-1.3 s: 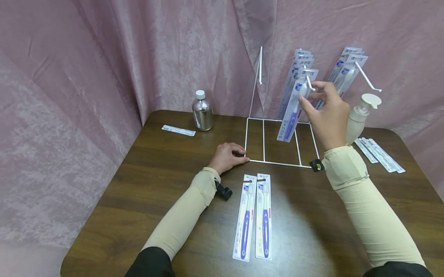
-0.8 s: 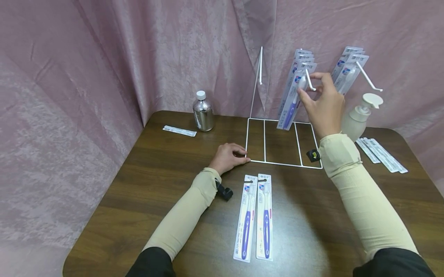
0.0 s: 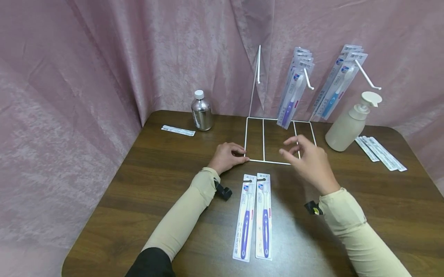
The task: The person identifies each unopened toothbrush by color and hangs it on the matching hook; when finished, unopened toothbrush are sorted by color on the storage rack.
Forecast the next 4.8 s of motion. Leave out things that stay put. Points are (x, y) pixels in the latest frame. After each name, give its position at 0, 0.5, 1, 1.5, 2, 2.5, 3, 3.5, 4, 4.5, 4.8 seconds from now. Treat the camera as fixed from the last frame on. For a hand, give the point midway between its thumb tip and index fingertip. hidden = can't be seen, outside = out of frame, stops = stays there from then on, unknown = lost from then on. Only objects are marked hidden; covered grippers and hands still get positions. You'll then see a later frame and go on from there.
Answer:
packaged purple toothbrush: (264, 215) (264, 215) (264, 217) (271, 211) (300, 162) (317, 128) (303, 118) (295, 102) (293, 98) stops
right hand: (281, 147) (265, 190) (264, 189) (269, 183) (301, 142) (320, 105) (307, 97) (303, 87) (306, 96) (258, 163) (246, 186)

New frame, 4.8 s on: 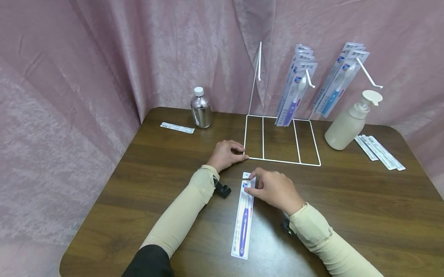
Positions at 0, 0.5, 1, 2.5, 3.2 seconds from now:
packaged purple toothbrush: (243, 215) (245, 212) (265, 191) (306, 117) (299, 110)
right hand: (246, 184) (248, 186) (265, 167) (312, 101) (305, 96)

